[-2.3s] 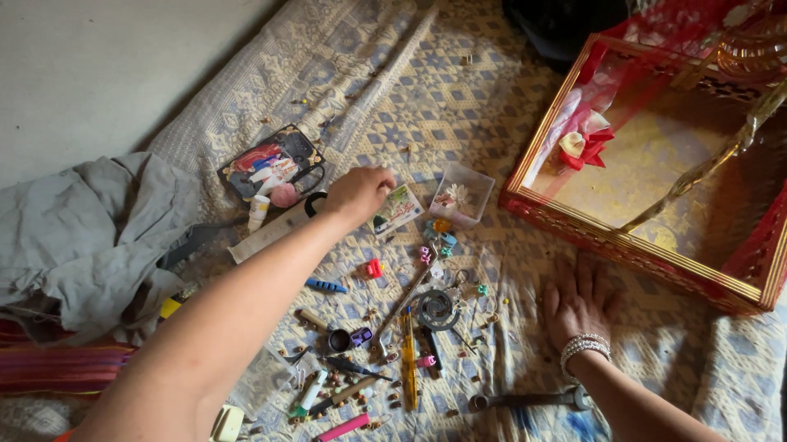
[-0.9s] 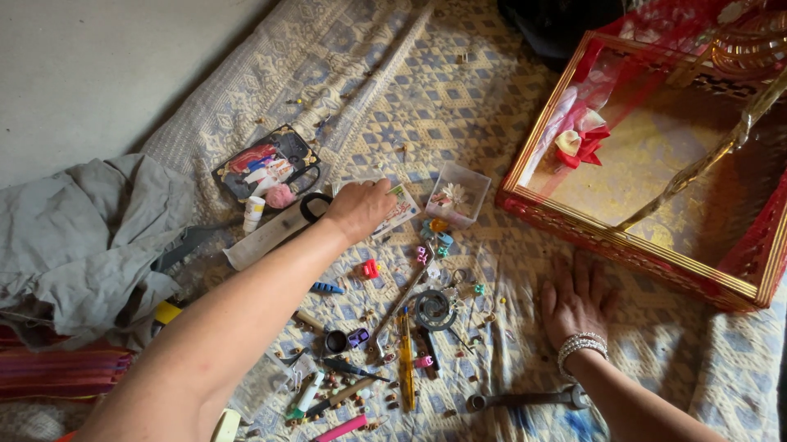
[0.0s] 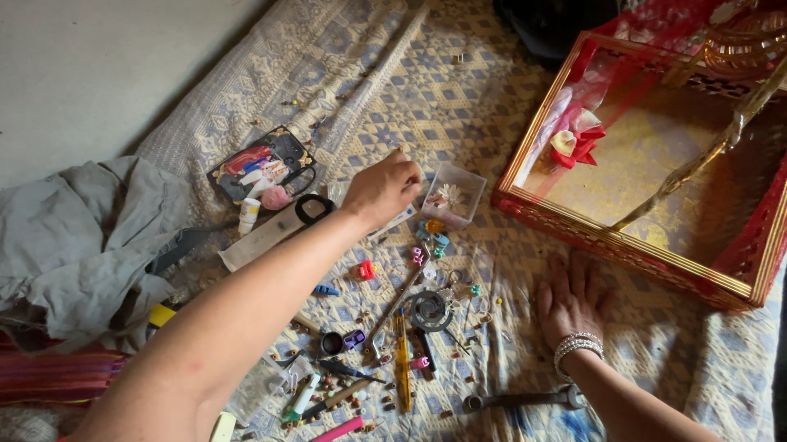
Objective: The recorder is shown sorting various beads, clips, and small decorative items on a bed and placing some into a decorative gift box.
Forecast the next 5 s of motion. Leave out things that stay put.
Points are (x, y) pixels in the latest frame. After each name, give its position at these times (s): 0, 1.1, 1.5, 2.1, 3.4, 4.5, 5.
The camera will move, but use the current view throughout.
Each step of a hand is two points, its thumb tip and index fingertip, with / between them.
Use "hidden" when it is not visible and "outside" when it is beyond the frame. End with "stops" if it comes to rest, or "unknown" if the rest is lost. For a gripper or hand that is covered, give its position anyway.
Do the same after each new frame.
left hand: (418, 185)/(410, 184) (414, 187)/(408, 190) (387, 191)/(386, 189) (391, 198)/(384, 193) (412, 182)/(410, 183) (439, 193)/(434, 192) (427, 186)/(423, 189)

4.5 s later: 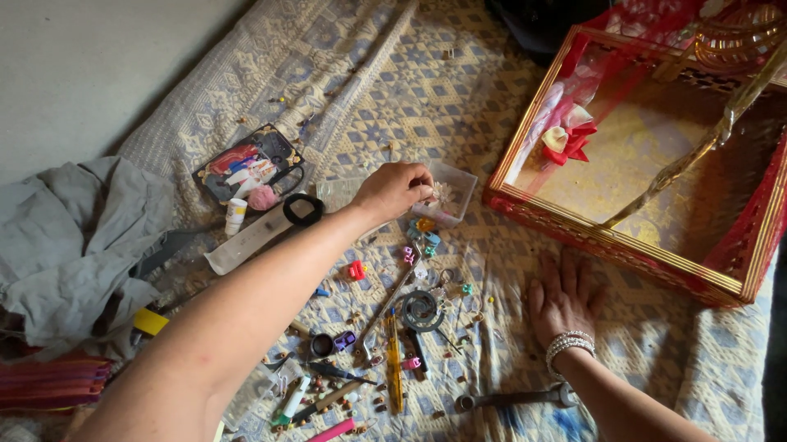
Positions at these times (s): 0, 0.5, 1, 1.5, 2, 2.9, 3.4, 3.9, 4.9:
left hand: (431, 191)/(426, 189) (419, 184)/(415, 186) (375, 205)/(372, 202) (374, 214)/(368, 209) (372, 206)/(364, 206) (431, 195)/(422, 192) (430, 196)/(422, 194) (379, 209)/(370, 202) (362, 278)/(367, 258)

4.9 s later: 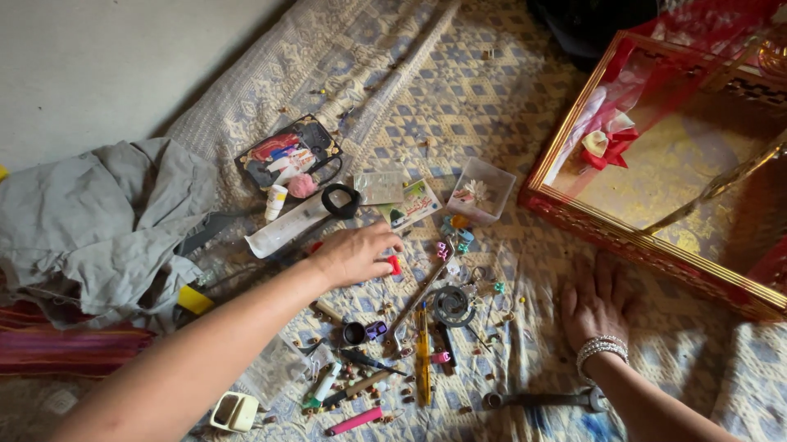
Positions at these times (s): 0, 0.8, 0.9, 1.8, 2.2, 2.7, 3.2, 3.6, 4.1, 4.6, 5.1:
small red hair clip: (392, 264) (393, 254) (391, 242) (447, 198) (479, 194) (477, 201) stops
small silvery trinket: (473, 277) (473, 277) (473, 277) (473, 277) (473, 277) (473, 277) (473, 277) (473, 277) (475, 276) (470, 260) (488, 206)
left hand: (391, 268)/(396, 249) (391, 256)/(389, 252) (387, 242)/(386, 239) (440, 201)/(439, 201) (475, 197)/(468, 192) (475, 202)/(467, 199) (469, 204)/(465, 200) (477, 235)/(475, 234) (464, 289)/(466, 282) (468, 270)/(459, 266) (472, 207)/(473, 205)

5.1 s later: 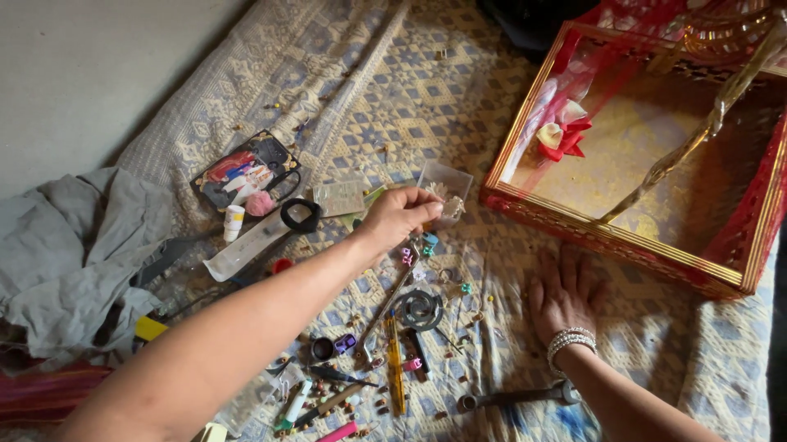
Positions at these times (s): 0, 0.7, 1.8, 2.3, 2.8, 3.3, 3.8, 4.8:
small silvery trinket: (451, 209) (435, 207) (435, 192) (435, 192) (435, 192) (435, 192) hidden hidden
small light purple hair clip: (407, 253) (407, 253) (407, 253) (408, 255) (408, 255) (408, 237) (427, 191) hidden
left hand: (437, 211)/(439, 208) (427, 196)/(435, 195) (419, 194)/(419, 193) (406, 251)/(403, 251) (407, 252)/(406, 248) (401, 237)/(408, 227) (421, 193)/(424, 187) (373, 166)/(375, 159)

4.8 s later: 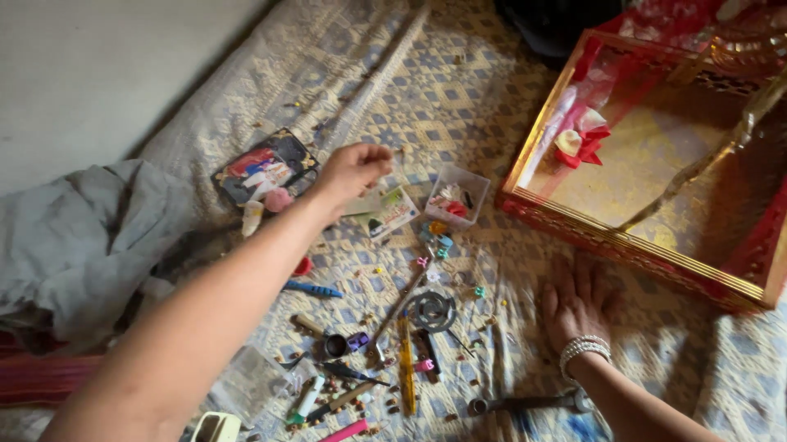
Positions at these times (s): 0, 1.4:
left hand: (389, 167)/(391, 161) (313, 203)/(319, 192)

